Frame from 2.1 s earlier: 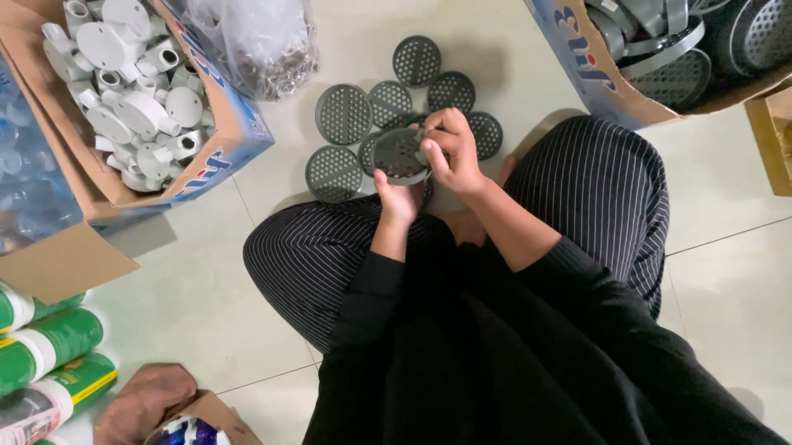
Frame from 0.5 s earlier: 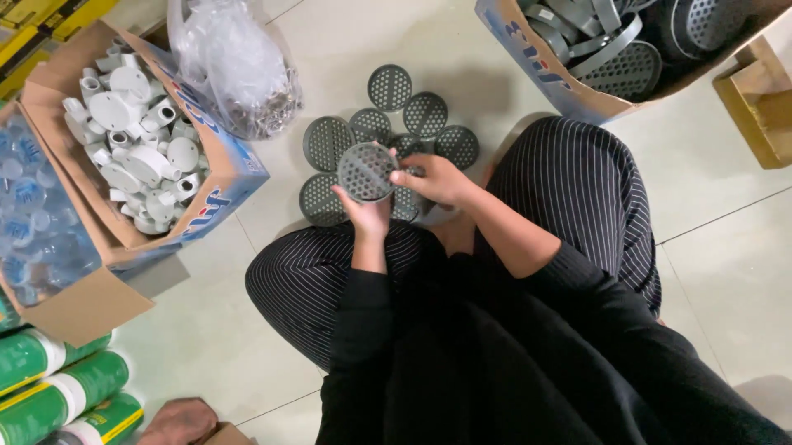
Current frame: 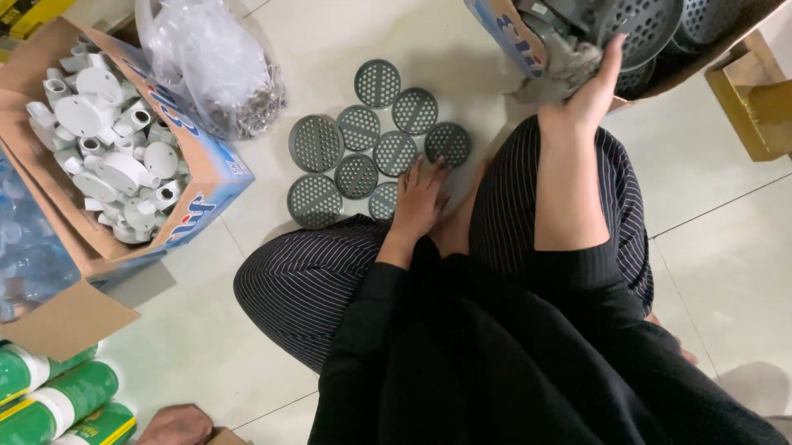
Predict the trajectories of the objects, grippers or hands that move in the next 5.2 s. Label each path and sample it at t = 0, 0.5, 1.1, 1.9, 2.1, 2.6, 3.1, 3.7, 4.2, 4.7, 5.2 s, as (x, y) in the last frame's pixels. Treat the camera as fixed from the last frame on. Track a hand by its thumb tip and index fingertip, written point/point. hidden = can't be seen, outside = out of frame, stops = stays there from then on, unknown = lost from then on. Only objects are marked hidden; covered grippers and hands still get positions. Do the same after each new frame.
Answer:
gray wiping cloth: (557, 68) (464, 101) (384, 168) hidden hidden hidden hidden (404, 142) (373, 176) (374, 154) (385, 153)
gray perforated drain cover: (447, 145) (440, 162) (386, 183) (397, 191) (392, 193) (393, 183) (386, 174) (385, 177) (377, 174) (379, 174) (373, 181)
left hand: (448, 195)/(448, 166) (437, 189)/(445, 188) (410, 185)/(377, 178) (387, 185)/(393, 183) (372, 181)/(390, 180) (365, 173)/(398, 163) (387, 175)/(379, 156) (357, 172)/(373, 149) (346, 168)/(370, 148) (344, 172)/(366, 149) (349, 178)/(346, 162)
right hand: (620, 39)/(592, 15) (492, 53)/(457, 71) (374, 166)/(373, 159) (402, 175)/(406, 180) (391, 178)/(394, 179) (384, 164)/(388, 171) (376, 160)/(385, 163) (419, 116)/(418, 115) (385, 194)/(366, 191) (382, 183)/(357, 165) (366, 196)/(375, 184)

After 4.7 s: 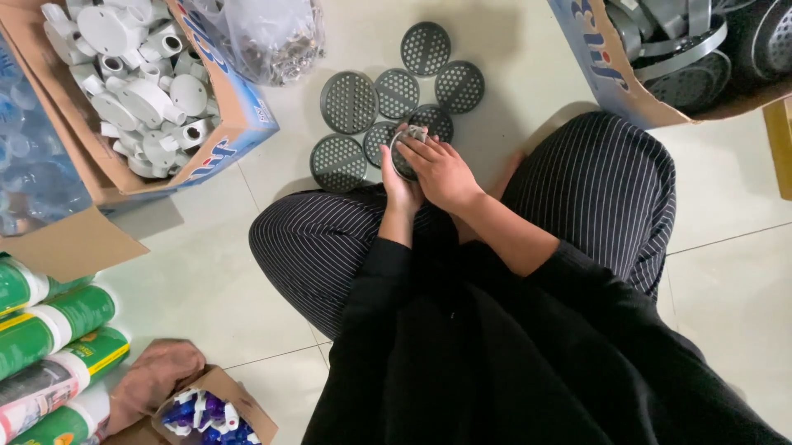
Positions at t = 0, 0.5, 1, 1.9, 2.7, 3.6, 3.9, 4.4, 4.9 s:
gray wiping cloth: (415, 133) (428, 135) (442, 137) (415, 186) (630, 65) (486, 82) (432, 115) (454, 150) hidden
gray perforated drain cover: (412, 153) (407, 160) (409, 162) (387, 152) (718, 31) (746, 69) stops
gray perforated drain cover: (424, 48) (424, 48) (424, 48) (424, 48) (424, 48) (419, 101) (416, 127) (440, 146) (419, 142)
gray perforated drain cover: (432, 124) (432, 124) (432, 124) (432, 124) (427, 126) (455, 144) stops
left hand: (378, 146)/(404, 125) (384, 154)/(382, 136) (366, 150)/(392, 126) (352, 146)/(370, 117) (455, 149)/(455, 136) (434, 125)/(429, 122) (437, 142)/(440, 141) (435, 174)/(431, 169) (427, 146)/(420, 133)
right hand: (417, 165)/(396, 143) (400, 176)/(409, 164) (424, 131)/(424, 128) (407, 169)/(399, 167) (687, 63)/(666, 42) (509, 49)/(502, 48) (422, 131)/(417, 113) (435, 111)/(437, 126) (425, 117)/(440, 141)

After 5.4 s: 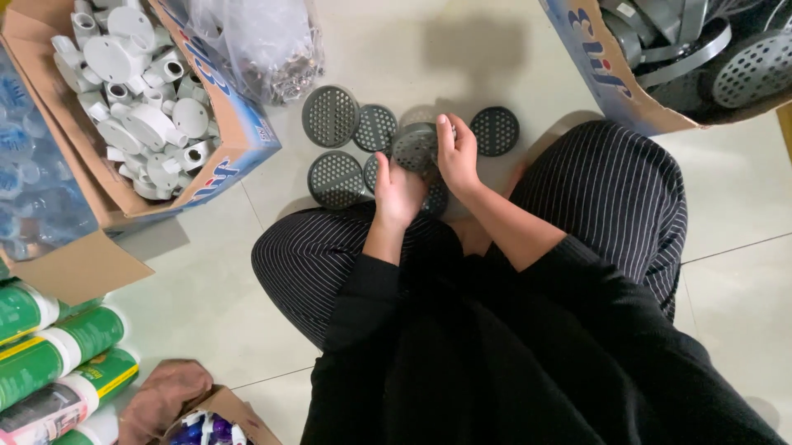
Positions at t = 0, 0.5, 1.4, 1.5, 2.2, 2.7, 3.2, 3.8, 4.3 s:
gray wiping cloth: hidden hidden (423, 148) (441, 121) (400, 174) (441, 165) (531, 121) (661, 57) (491, 103)
gray perforated drain cover: (416, 147) (409, 160) (402, 153) (407, 150) (392, 158) (417, 149) (449, 121) (731, 73) (693, 95)
gray perforated drain cover: (494, 131) (494, 131) (494, 131) (494, 131) (494, 131) (494, 131) (494, 131) (494, 131) (452, 136)
left hand: (378, 145)/(411, 141) (384, 145)/(412, 137) (364, 145)/(408, 126) (367, 146)/(407, 122) (368, 160)/(391, 129) (428, 164)/(413, 148) (458, 165)/(459, 151) (478, 185)/(494, 157) (461, 157)/(454, 154)
right hand: (445, 117)/(439, 138) (394, 177)/(406, 165) (424, 142)/(418, 142) (458, 115)/(446, 108) (401, 165)/(398, 160) (446, 119)/(414, 128) (463, 102)/(471, 80) (734, 51)/(704, 34) (504, 88)/(498, 80)

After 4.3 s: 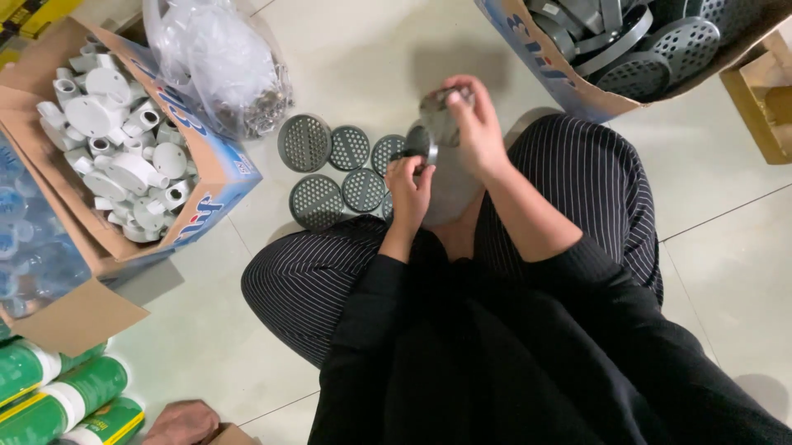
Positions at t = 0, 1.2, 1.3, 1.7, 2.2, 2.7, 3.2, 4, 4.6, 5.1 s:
gray wiping cloth: (443, 111) (427, 157) (414, 165) (408, 160) (391, 182) (421, 136) (370, 174) (365, 177) (407, 163) outside
gray perforated drain cover: (421, 147) (403, 179) (397, 176) (386, 181) (384, 183) (398, 177) (377, 190) (367, 186) (382, 170) hidden
left hand: (432, 165)/(425, 163) (385, 170)/(401, 171) (379, 168)/(394, 167) (366, 166)/(379, 168) (371, 170)/(389, 158) (370, 175)/(404, 160) (343, 173)/(373, 155) (338, 173)/(343, 145) (347, 154)/(354, 121) (355, 155)/(347, 161)
right hand: (451, 96)/(446, 89) (410, 152)/(414, 157) (398, 160)/(401, 166) (399, 146)/(397, 155) (378, 176)/(379, 171) (422, 120)/(418, 122) (373, 209)/(359, 185) (371, 208)/(347, 189) (380, 162)/(381, 148) outside

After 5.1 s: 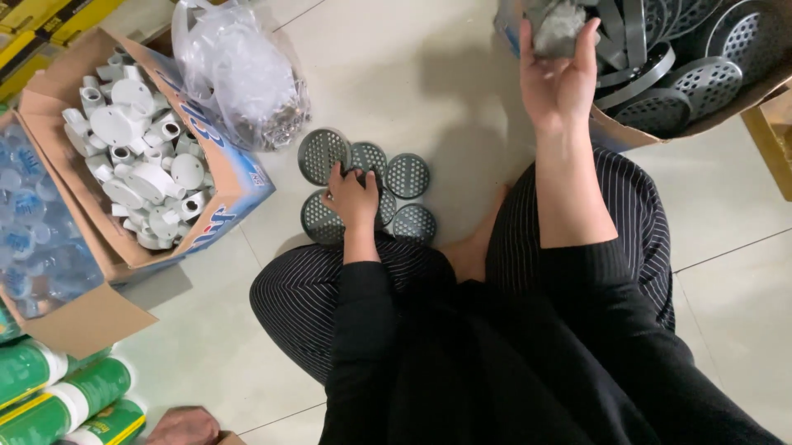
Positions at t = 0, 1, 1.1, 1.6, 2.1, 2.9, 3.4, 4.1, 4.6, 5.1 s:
gray wiping cloth: (557, 27) (420, 176) (431, 170) (386, 211) (387, 223) (388, 244) (379, 237) (411, 200) (438, 189) (467, 176)
large gray perforated drain cover: (324, 156) (411, 219) (409, 215) (358, 206) (413, 239) (378, 210) (405, 221) (360, 202) (394, 189) (413, 251)
left hand: (371, 173)/(362, 178) (406, 229)/(398, 222) (400, 229)/(393, 222) (330, 222)/(327, 206) (432, 228)/(423, 215) (332, 226)/(341, 180) (344, 208)/(370, 171) (328, 217)/(318, 187) (388, 195)/(354, 172) (404, 249)/(407, 204)
right hand: (595, 29)/(571, 6) (411, 183)/(417, 152) (420, 187)/(425, 156) (392, 237)/(369, 213) (387, 222)/(390, 216) (378, 253)/(375, 233) (372, 265)/(363, 218) (405, 197)/(399, 183) (436, 187)/(433, 162) (398, 215)/(410, 214)

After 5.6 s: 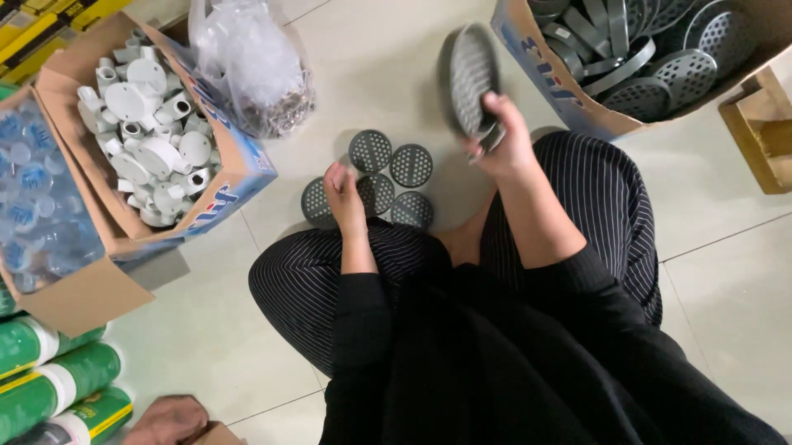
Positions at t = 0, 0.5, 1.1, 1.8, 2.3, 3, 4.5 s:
gray wiping cloth: (485, 138) (565, 75) (408, 146) (417, 169) stops
large gray perforated drain cover: (473, 84) (657, 24) stops
large gray perforated drain cover: (323, 203) (371, 169) (397, 167) (395, 172) (387, 188) (382, 175) (389, 181)
gray perforated drain cover: (374, 194) (418, 172) (460, 125) stops
left hand: (346, 169)/(334, 161) (412, 191)/(399, 164) (399, 177)/(405, 177) (376, 175)/(386, 186) (347, 176)/(364, 199) (341, 180)/(355, 168) (363, 174)/(380, 164)
right hand: (487, 93)/(475, 102) (621, 56)/(578, 39) (382, 186)/(383, 165) (410, 144)/(408, 159) (400, 148)/(398, 165) (408, 148)/(408, 162) (411, 139)/(412, 166)

